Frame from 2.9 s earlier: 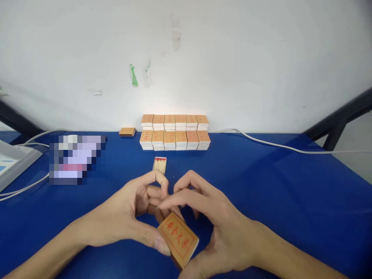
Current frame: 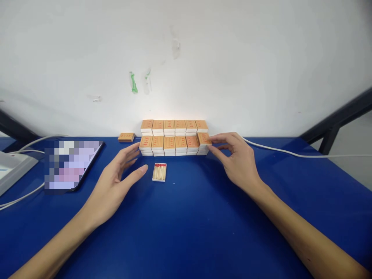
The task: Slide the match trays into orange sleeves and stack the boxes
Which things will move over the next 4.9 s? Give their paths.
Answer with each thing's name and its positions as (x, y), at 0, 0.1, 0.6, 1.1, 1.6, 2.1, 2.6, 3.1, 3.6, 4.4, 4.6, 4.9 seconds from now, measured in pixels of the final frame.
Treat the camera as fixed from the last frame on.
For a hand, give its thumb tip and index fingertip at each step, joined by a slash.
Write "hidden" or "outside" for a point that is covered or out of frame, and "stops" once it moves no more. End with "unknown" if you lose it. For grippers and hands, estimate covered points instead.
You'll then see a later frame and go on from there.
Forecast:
orange matchbox sleeve: (126, 137) (126, 137) (126, 137) (126, 137) (127, 151) (129, 159) (156, 190) (157, 190) (159, 189) (161, 195) stops
white tray of matches: (159, 172) (159, 172) (159, 172) (159, 172) (159, 172) (164, 176) (178, 188) (178, 189) (178, 193) (180, 198) stops
left hand: (149, 165)/(142, 143) (150, 166)/(144, 143) (148, 164)/(143, 142) (138, 158)/(131, 137) (133, 157)/(132, 146) (135, 163)/(138, 157) (159, 199)/(163, 171) (159, 196)/(164, 171) (158, 197)/(163, 170) (161, 201)/(168, 169) (162, 203)/(168, 170) (161, 202)/(164, 169)
right hand: (209, 145)/(209, 141) (209, 145)/(209, 141) (208, 146)/(210, 139) (199, 167)/(192, 156) (185, 191)/(171, 180) (174, 206)/(161, 188) (186, 192)/(183, 181) (182, 194)/(179, 184) (179, 201)/(176, 188) (180, 208)/(178, 191) (181, 207)/(178, 190) (182, 207)/(178, 195)

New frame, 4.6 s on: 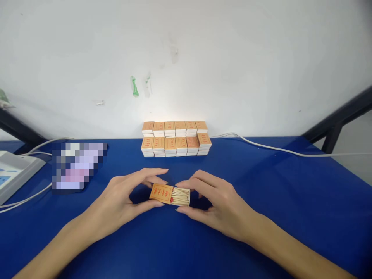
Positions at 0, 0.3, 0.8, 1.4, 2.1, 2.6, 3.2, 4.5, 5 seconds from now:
orange matchbox sleeve: (162, 194) (162, 193) (161, 193) (160, 196) (159, 196) (158, 196) (163, 204) (209, 146) (208, 138)
white tray of matches: (181, 197) (181, 195) (181, 195) (176, 203) (176, 205) (179, 208) (183, 215) hidden hidden
left hand: (163, 202)/(168, 170) (162, 201)/(165, 169) (162, 201)/(164, 168) (160, 207)/(163, 169) (159, 205)/(163, 168) (159, 209)/(163, 174) (165, 222)/(169, 181) (171, 210)/(171, 172) (173, 212)/(174, 174)
right hand: (181, 206)/(179, 189) (183, 205)/(178, 194) (184, 206)/(179, 194) (186, 216)/(178, 206) (185, 222)/(177, 213) (188, 223)/(177, 208) (188, 228)/(183, 213) (208, 154)/(207, 138) (209, 144)/(203, 135)

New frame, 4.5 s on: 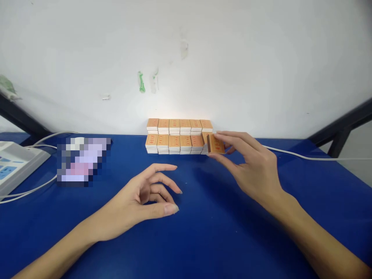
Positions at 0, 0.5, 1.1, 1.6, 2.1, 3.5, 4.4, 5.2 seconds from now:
orange matchbox sleeve: (216, 144) (213, 136) (210, 135) stops
left hand: (176, 207)/(176, 169) (179, 208)/(179, 171) (183, 217)/(182, 177) (186, 218)/(183, 176) (185, 217)/(184, 177) (182, 206)/(184, 181) (157, 167)/(151, 144) (157, 167)/(149, 139)
right hand: (213, 152)/(213, 137) (214, 142)/(208, 134) (213, 140)/(207, 132) (212, 140)/(207, 132) (203, 142)/(214, 128) (205, 137)/(211, 128) (220, 163)/(231, 145) (217, 171)/(220, 151)

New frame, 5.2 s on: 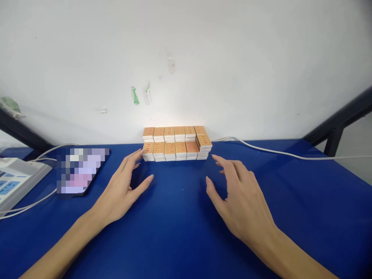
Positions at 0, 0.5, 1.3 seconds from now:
left hand: (153, 175)/(145, 148) (152, 176)/(146, 149) (144, 169)/(143, 151)
right hand: (211, 177)/(213, 157) (206, 184)/(200, 173) (154, 154)/(150, 152)

